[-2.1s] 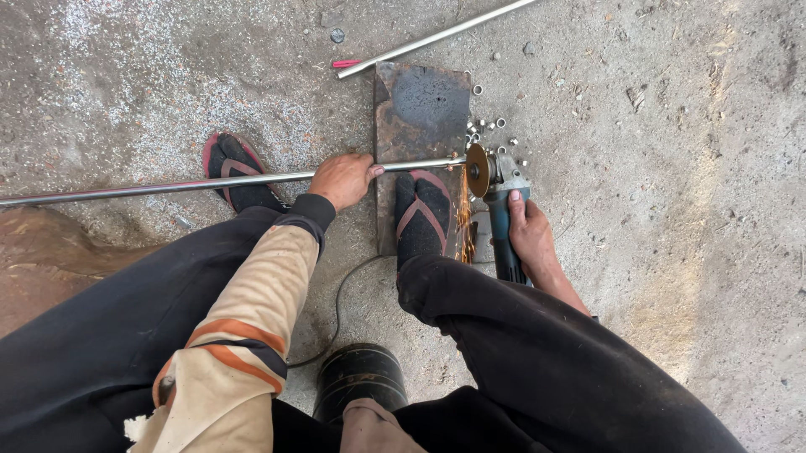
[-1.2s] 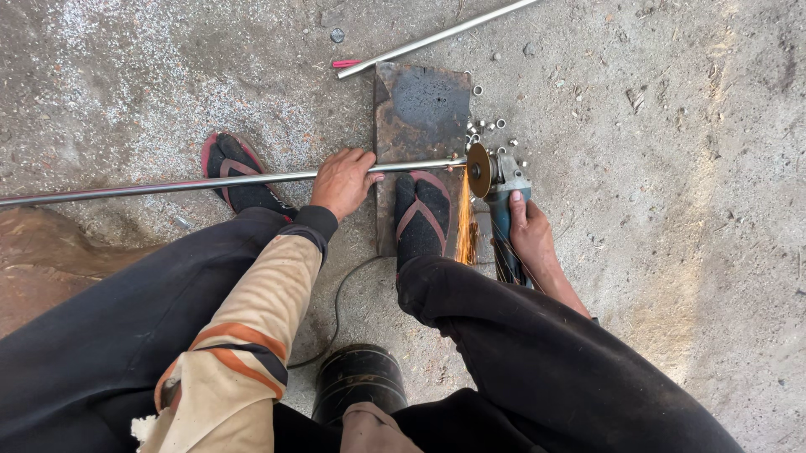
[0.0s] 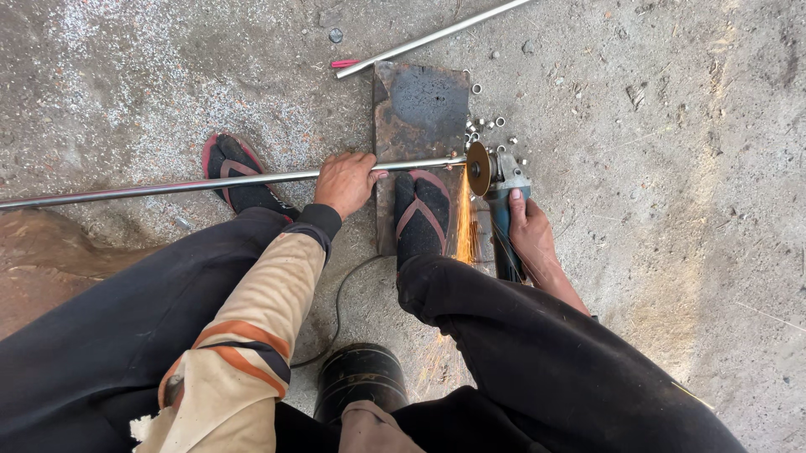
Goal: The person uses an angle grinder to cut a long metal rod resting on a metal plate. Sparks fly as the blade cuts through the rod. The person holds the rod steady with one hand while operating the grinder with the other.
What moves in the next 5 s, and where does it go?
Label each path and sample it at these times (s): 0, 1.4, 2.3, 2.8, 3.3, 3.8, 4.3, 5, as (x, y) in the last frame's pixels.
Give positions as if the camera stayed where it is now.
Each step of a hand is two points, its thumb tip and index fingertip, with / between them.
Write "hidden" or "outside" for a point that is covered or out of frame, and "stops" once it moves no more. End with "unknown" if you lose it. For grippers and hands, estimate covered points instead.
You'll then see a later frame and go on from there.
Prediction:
left hand: (383, 174)/(371, 169) (393, 162)/(366, 155) (394, 162)/(368, 160) (395, 162)/(369, 163) (398, 164)/(372, 156) (396, 166)/(370, 163) (384, 165)/(361, 170) (387, 167)/(366, 164)
right hand: (516, 192)/(510, 209) (526, 191)/(512, 209) (531, 187)/(516, 201) (521, 188)/(512, 202) stops

